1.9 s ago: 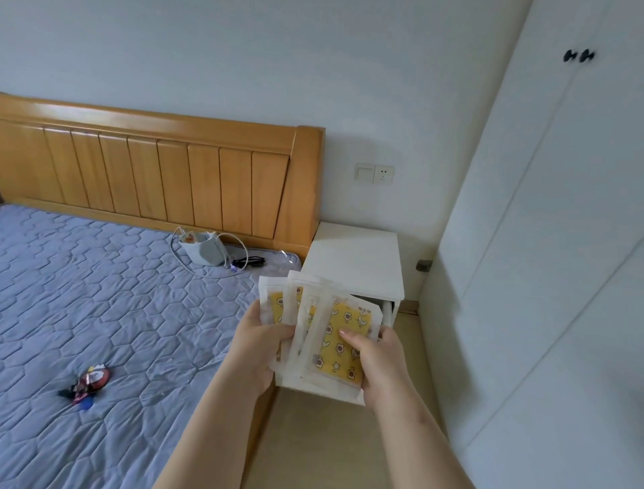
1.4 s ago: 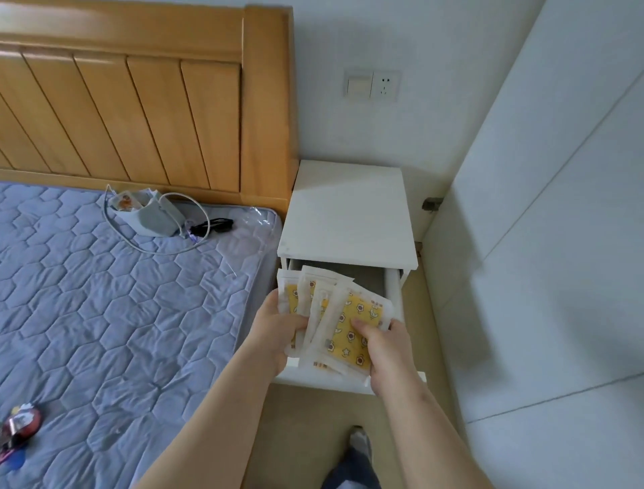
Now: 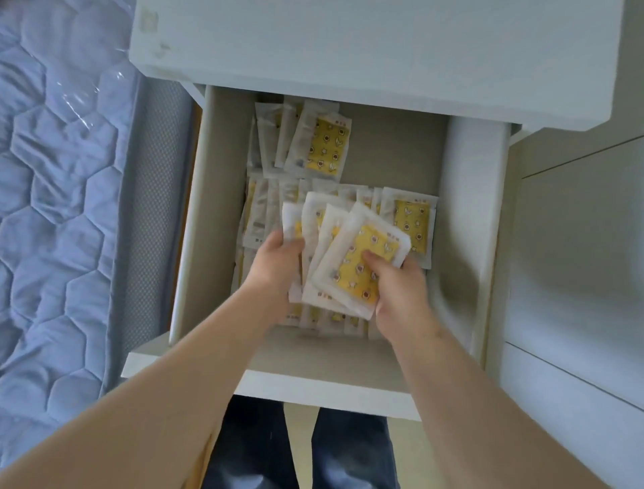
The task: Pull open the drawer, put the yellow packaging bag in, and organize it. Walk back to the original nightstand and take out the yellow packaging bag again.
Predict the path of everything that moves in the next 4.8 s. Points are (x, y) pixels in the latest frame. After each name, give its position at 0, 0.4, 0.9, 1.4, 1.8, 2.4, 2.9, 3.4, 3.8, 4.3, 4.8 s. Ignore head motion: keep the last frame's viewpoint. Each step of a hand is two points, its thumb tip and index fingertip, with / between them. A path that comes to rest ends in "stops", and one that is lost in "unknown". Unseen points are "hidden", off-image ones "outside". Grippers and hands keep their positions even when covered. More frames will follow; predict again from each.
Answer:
stack of yellow packets: (344, 258) (377, 137) (369, 153) (370, 152) (379, 150) (381, 152) (372, 148) (373, 167) (373, 200) hidden hidden
left hand: (304, 242)/(309, 226) (337, 119)/(345, 115) (329, 136)/(319, 127) (327, 130)/(326, 109) (369, 160)/(361, 111) (371, 164)/(363, 114) (360, 152)/(356, 109) (333, 182)/(326, 151) (258, 200)/(240, 164) unknown
right hand: (360, 252)/(369, 240) (390, 131)/(403, 126) (375, 153)/(382, 145) (382, 144)/(398, 135) (401, 147)/(397, 136) (418, 144)/(428, 132) (377, 148)/(391, 123) (370, 188)/(388, 164) (291, 205)/(305, 184) unknown

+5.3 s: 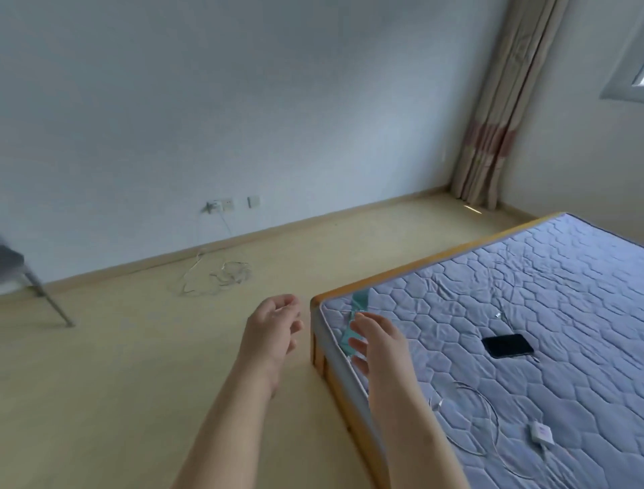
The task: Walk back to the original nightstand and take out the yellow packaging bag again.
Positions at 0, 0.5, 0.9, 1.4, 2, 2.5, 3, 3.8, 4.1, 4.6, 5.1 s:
left hand: (294, 299)/(300, 298) (250, 198)/(253, 197) (235, 174)/(237, 172) (266, 143)/(268, 144) (341, 117)/(342, 117) (388, 106)/(390, 107) (445, 111)/(447, 111) (524, 118)/(526, 118) (569, 124)/(570, 123) outside outside
right hand: (353, 317)/(348, 315) (294, 202)/(292, 200) (268, 183)/(266, 181) (280, 152)/(279, 150) (353, 125)/(352, 123) (395, 112)/(394, 111) (453, 114)/(452, 112) (527, 122)/(526, 121) (572, 128)/(571, 127) outside outside

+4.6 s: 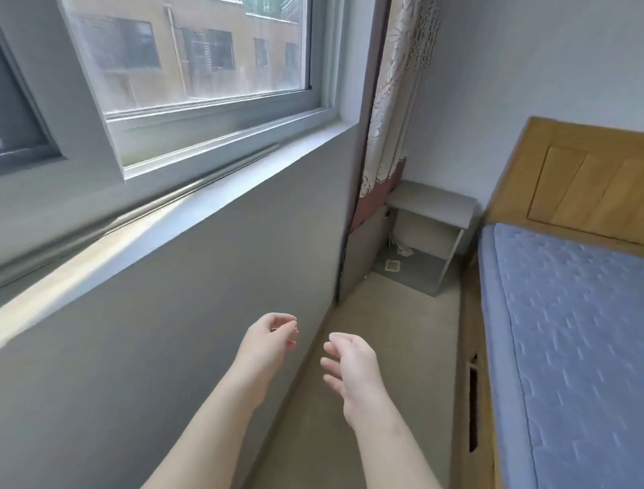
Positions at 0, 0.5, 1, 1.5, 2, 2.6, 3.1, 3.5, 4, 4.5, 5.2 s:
bunch of yellow packets: (392, 265) (392, 265) (392, 265) (392, 265) (392, 265) (416, 261) (417, 259) (414, 261) (409, 265) (418, 267) (413, 270)
left hand: (292, 323)/(300, 318) (380, 225)/(385, 223) (425, 192)/(428, 190) (436, 185)/(439, 183) (436, 212)/(435, 214) (419, 265)/(416, 259) (419, 266)/(415, 256) (416, 267)/(411, 258) (413, 271)/(408, 259) (421, 277)/(424, 264) (408, 268)/(410, 265)
right hand: (332, 340)/(325, 339) (408, 242)/(405, 236) (448, 201)/(447, 197) (454, 189)/(453, 186) (450, 220)/(452, 218) (426, 263)/(426, 262) (421, 244)/(423, 235) (415, 256)/(415, 251) (419, 271)/(419, 264) (425, 256)/(428, 250) (420, 275)/(420, 267)

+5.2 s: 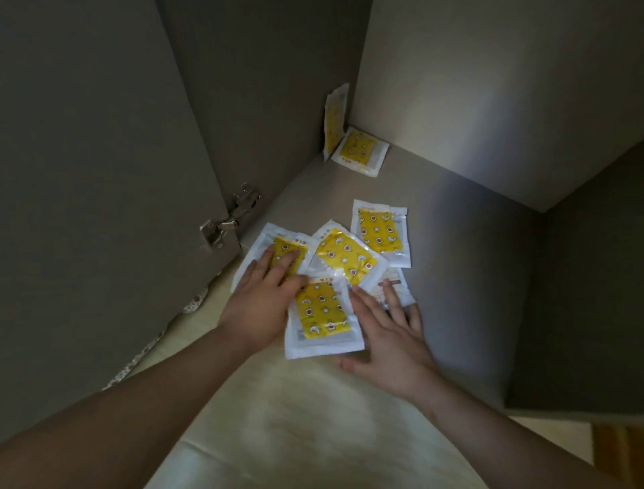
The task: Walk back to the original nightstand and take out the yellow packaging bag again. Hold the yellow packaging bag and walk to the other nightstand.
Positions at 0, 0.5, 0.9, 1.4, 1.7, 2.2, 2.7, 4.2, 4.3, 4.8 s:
bunch of yellow packets: (320, 287) (307, 272) (314, 286) (316, 279) (319, 282) (277, 247) (220, 442) hidden hidden hidden
left hand: (289, 295)/(307, 272) (306, 307)/(302, 295) (296, 326)/(297, 328) (288, 295)/(286, 290) (287, 298)/(293, 277) (261, 282)/(265, 262) outside unknown
right hand: (333, 358)/(348, 284) (341, 326)/(350, 290) (358, 321)/(335, 303) (346, 306)/(342, 295) (360, 329)/(346, 304) (328, 252)/(344, 268) (207, 431)/outside unknown

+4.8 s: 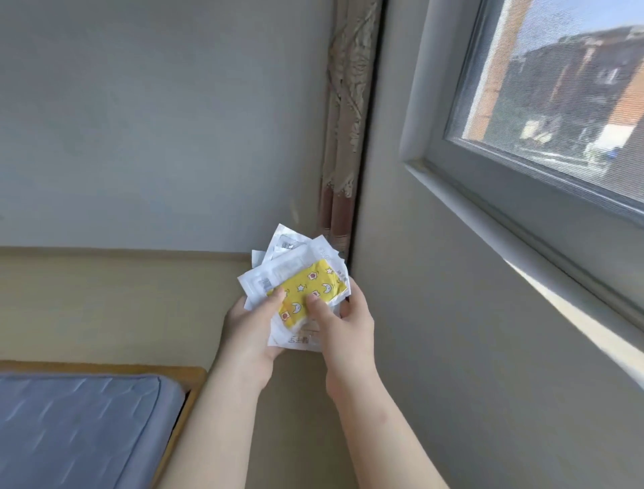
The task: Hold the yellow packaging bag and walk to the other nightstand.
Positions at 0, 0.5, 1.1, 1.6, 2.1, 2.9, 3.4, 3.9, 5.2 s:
bunch of yellow packets: (299, 287) (245, 208) (211, 161) (104, 148) outside outside outside outside hidden
left hand: (285, 288)/(287, 277) (239, 207)/(240, 203) (205, 163)/(205, 160) (96, 149)/(93, 146) outside outside outside outside unknown
right hand: (307, 295)/(317, 270) (255, 209)/(258, 200) (218, 162)/(216, 161) (110, 147)/(110, 147) outside outside outside outside unknown

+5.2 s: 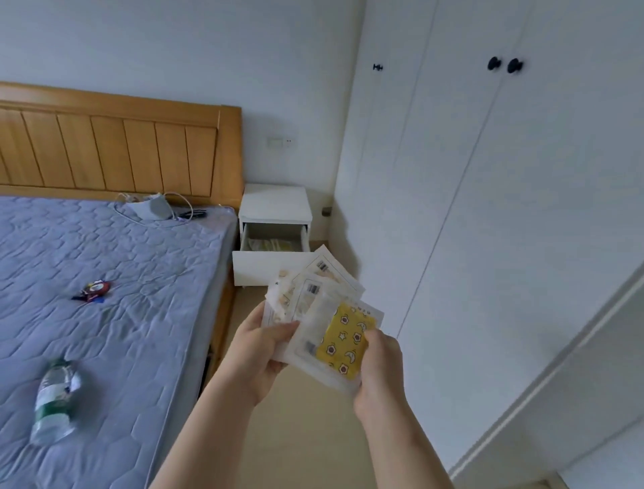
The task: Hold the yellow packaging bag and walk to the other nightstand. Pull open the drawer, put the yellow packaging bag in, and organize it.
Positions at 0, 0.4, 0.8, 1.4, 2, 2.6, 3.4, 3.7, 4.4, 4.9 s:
bunch of yellow packets: (320, 315) (268, 230) (279, 189) (262, 173) (250, 184) (252, 225) (257, 230) (254, 231) (261, 231) (263, 229)
yellow patterned packet: (340, 339) (280, 240) (293, 189) (269, 176) (272, 190) (270, 236) (272, 237) (268, 237) hidden hidden
left hand: (301, 325)/(301, 296) (238, 214)/(251, 213) (266, 189)/(265, 181) (255, 166)/(255, 167) (248, 185)/(248, 183) (247, 226)/(250, 224) (248, 227)/(253, 224) (245, 232)/(251, 226) (257, 229)/(260, 225) (259, 228)/(260, 224)
right hand: (364, 332)/(355, 330) (295, 235)/(290, 237) (304, 184)/(301, 187) (277, 171)/(274, 173) (279, 189)/(278, 188) (276, 234)/(273, 232) (277, 232)/(276, 231) (270, 233)/(274, 229) (263, 228)/(263, 228) (268, 226)/(268, 226)

